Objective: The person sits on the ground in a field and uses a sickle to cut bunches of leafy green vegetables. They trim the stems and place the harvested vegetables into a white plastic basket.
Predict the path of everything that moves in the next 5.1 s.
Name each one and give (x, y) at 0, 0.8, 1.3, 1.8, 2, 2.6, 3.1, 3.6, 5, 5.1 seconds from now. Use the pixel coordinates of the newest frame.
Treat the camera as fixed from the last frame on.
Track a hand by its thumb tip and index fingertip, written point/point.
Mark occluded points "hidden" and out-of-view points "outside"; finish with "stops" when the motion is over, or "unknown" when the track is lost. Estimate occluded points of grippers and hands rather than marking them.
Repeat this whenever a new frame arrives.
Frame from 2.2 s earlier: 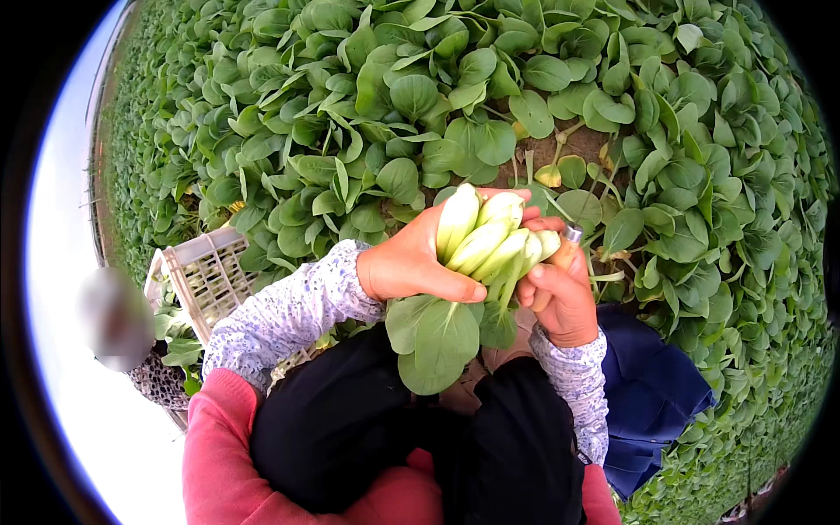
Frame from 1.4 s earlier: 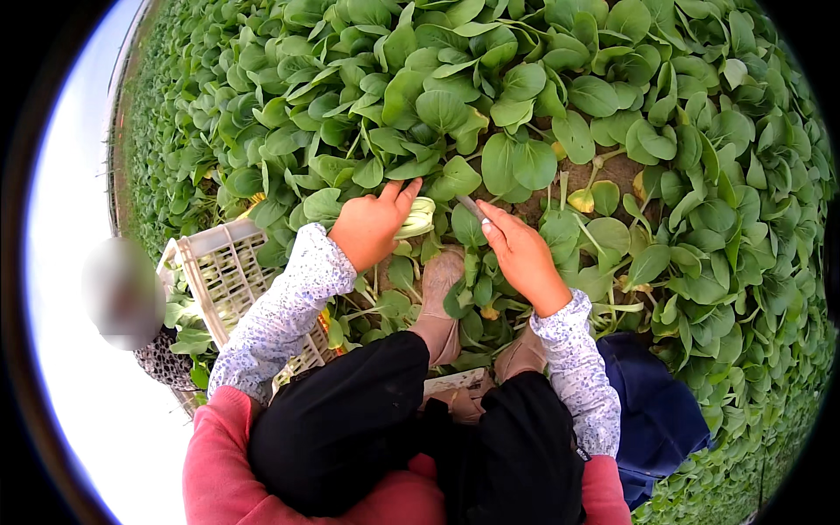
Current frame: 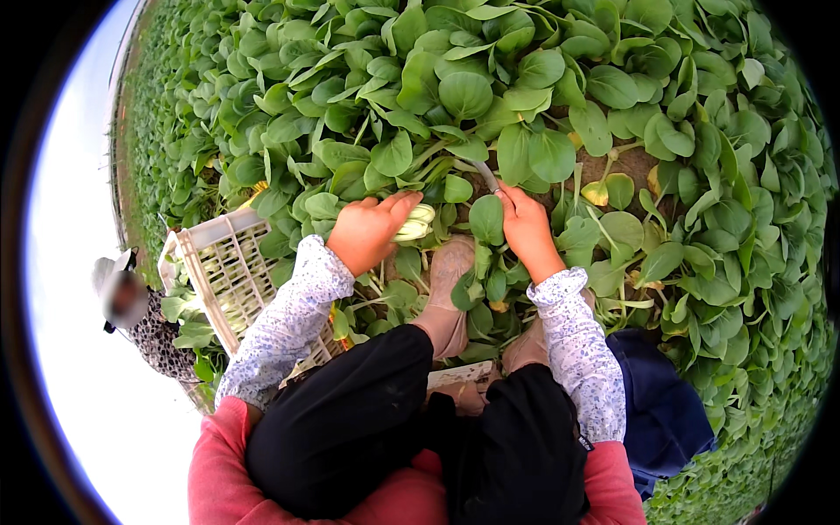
small curved sickle with wooden handle: (491, 181) (555, 215) (621, 246) (596, 233) (582, 237) (569, 234) (633, 227) (553, 127) (530, 118) (532, 118)
bunch of bok choy: (404, 226) (438, 312) (451, 310) (487, 291) (497, 288) (482, 278) (561, 229) (450, 135) stops
left hand: (386, 235)/(416, 194) (431, 293)/(471, 282) (440, 335)/(482, 273) (483, 338)/(527, 234) (497, 327)/(529, 234) (493, 311)/(514, 223) (526, 230)/(588, 186) (426, 133)/(469, 104) stops
right hand: (499, 195)/(498, 182) (535, 247)/(526, 228) (567, 258)/(581, 243) (540, 282)/(550, 255) (538, 282)/(550, 262) (535, 269)/(551, 258) (617, 255)/(631, 244) (564, 152)/(562, 141) (538, 130)/(537, 119) (539, 131)/(537, 120)

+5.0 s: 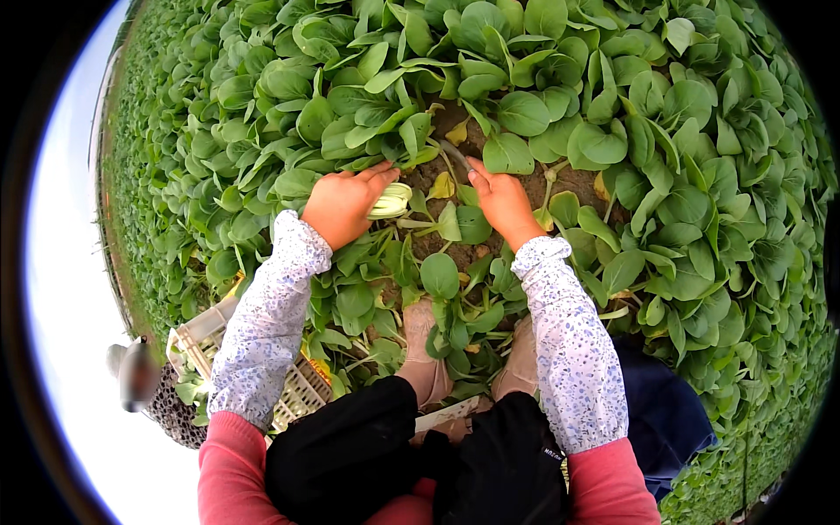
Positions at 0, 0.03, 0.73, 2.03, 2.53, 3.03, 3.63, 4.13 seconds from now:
small curved sickle with wooden handle: (462, 161) (464, 161) (561, 205) (584, 213) (521, 232) (555, 213) (452, 141) (461, 154)
bunch of bok choy: (381, 202) (382, 201) (415, 285) (396, 282) (465, 275) (436, 166) (366, 175) (362, 175)
left hand: (362, 207)/(395, 171) (361, 207)/(394, 171) (410, 304)/(452, 251) (405, 315)/(435, 221) (481, 311)/(476, 209) (401, 188)/(461, 110) (348, 191)/(364, 138) (348, 194)/(363, 140)
right hand: (471, 173)/(470, 160) (472, 173)/(471, 160) (534, 236)/(532, 213) (540, 252)/(549, 228) (486, 275)/(505, 267) (542, 247)/(557, 234) (462, 156)/(466, 144) (464, 167)/(467, 152)

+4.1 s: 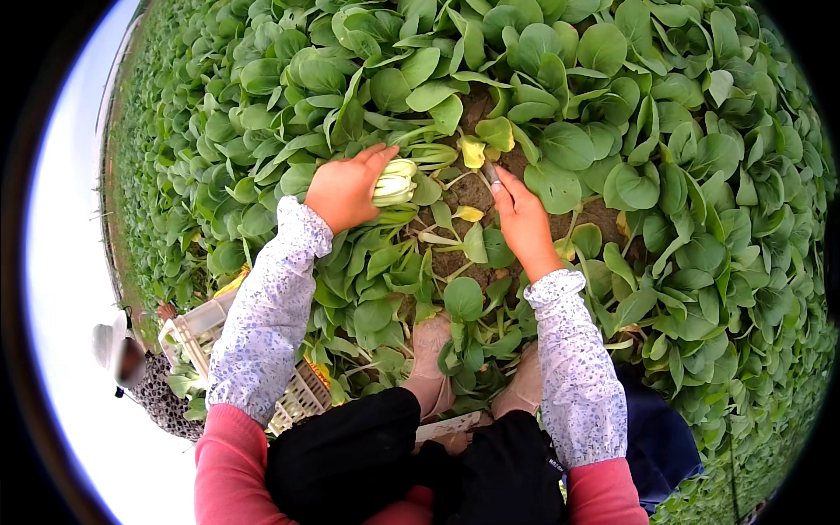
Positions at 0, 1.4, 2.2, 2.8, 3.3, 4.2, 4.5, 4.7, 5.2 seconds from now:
small curved sickle with wooden handle: (491, 175) hidden hidden outside (194, 516) outside outside outside outside
bunch of bok choy: (387, 184) (369, 387) (232, 502) (278, 461) (237, 462) (257, 464) (279, 460) (283, 455) (281, 448)
left hand: (370, 201)/(393, 147) (363, 434)/(348, 472) outside/(184, 517) outside/(170, 482) (223, 522)/(181, 479) (245, 459)/(247, 451) (266, 457)/(266, 456) (270, 452)/(270, 457) (255, 458)/(247, 476)
right hand: (493, 188)/(496, 173) (779, 433)/(773, 400) unknown

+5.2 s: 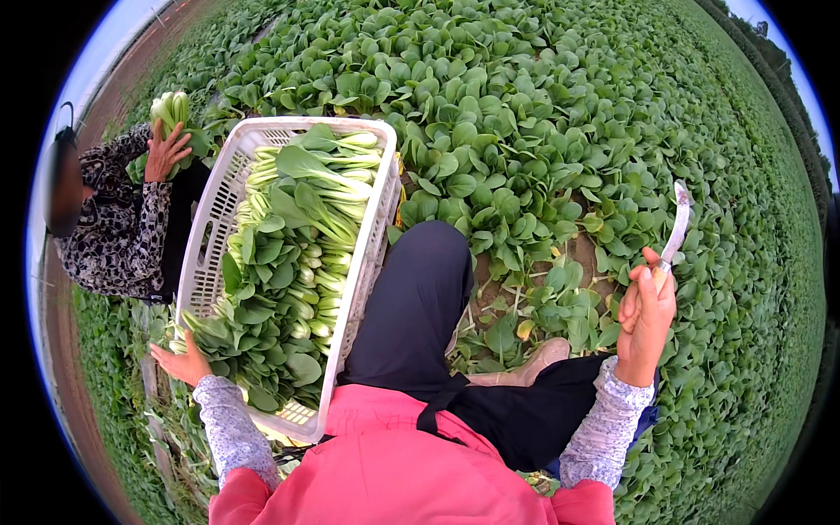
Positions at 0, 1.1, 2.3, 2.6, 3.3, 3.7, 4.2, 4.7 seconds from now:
small curved sickle with wooden handle: (673, 244) (725, 327) (526, 245) (541, 263) (594, 281) (587, 278) (557, 254) (518, 255)
bunch of bok choy: hidden hidden (515, 223) (541, 224) (560, 289) (565, 282) (516, 254) (497, 245)
left hand: (183, 329)/(150, 342) (418, 308)/(447, 304) (504, 226)/(512, 222) (525, 228)/(537, 221) (554, 305)/(566, 276) (568, 298)/(562, 274) (502, 253)/(524, 241) (485, 245)/(490, 238)
right hand: (648, 266)/(648, 250) (705, 333)/(706, 319) (529, 253)/(527, 248) (543, 272)/(539, 270) (574, 290)/(576, 285) (568, 287)/(572, 285) (562, 265)/(560, 256) (523, 266)/(519, 260)

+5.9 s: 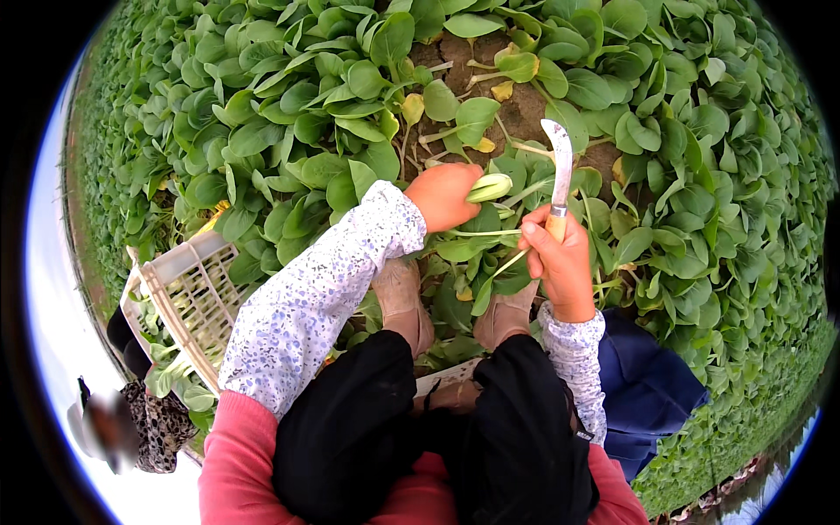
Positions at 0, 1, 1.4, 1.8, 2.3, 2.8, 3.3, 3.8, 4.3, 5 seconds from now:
small curved sickle with wooden handle: (560, 193) (561, 188) (593, 223) (548, 225) (460, 179) (422, 188) (427, 183) (429, 206) (502, 151) (488, 160)
bunch of bok choy: (483, 189) (481, 301) (496, 277) (488, 268) (380, 227) (356, 241) (349, 243) (313, 234) (343, 255) (424, 238)
left hand: (475, 208)/(476, 183) (474, 303)/(503, 280) (488, 292)/(532, 224) (520, 327)/(510, 204) (344, 235)/(386, 180) (333, 247)/(360, 209) (329, 252)/(350, 214) (311, 240)/(313, 215) (372, 279)/(369, 235) (458, 267)/(452, 192)
right hand: (528, 222)/(529, 222) (532, 225)/(529, 215) (538, 253)/(552, 233) (509, 266)/(515, 237) (482, 202)/(477, 182) (437, 201)/(433, 188) (440, 198)/(435, 183) (446, 223)/(443, 209) (479, 232)/(475, 152) (449, 209)/(461, 194)

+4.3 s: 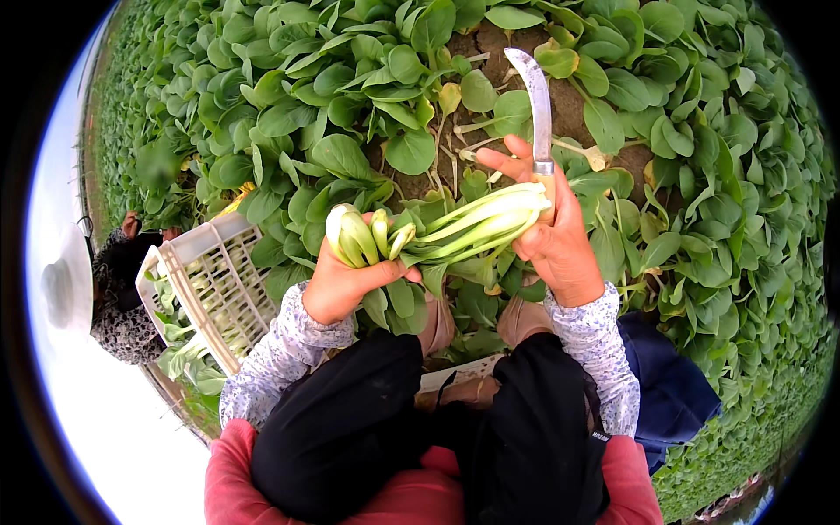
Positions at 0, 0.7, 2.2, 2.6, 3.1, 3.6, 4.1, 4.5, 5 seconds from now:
small curved sickle with wooden handle: (542, 144) (525, 153) (417, 205) (466, 154) (543, 168) (542, 174) (564, 149) (399, 180) (395, 193)
bunch of bok choy: (370, 244) (456, 229) (341, 257) (363, 301) (392, 242) (464, 250) (364, 198) (349, 234) (342, 240)
left hand: (400, 270)/(399, 224) (491, 261)/(485, 184) (325, 266)/(340, 226) (362, 284)/(376, 250) (409, 289)/(415, 191) (474, 275)/(468, 192) (365, 233)/(373, 168) (348, 257)/(341, 221) (343, 264)/(338, 230)
right hand: (518, 226)/(512, 144) (484, 201)/(495, 187) (432, 218)/(428, 204) (454, 198)/(457, 182) (485, 239)/(509, 189) (498, 237)/(515, 199) (520, 189)/(531, 181) (417, 197)/(410, 178) (413, 211)/(412, 205)

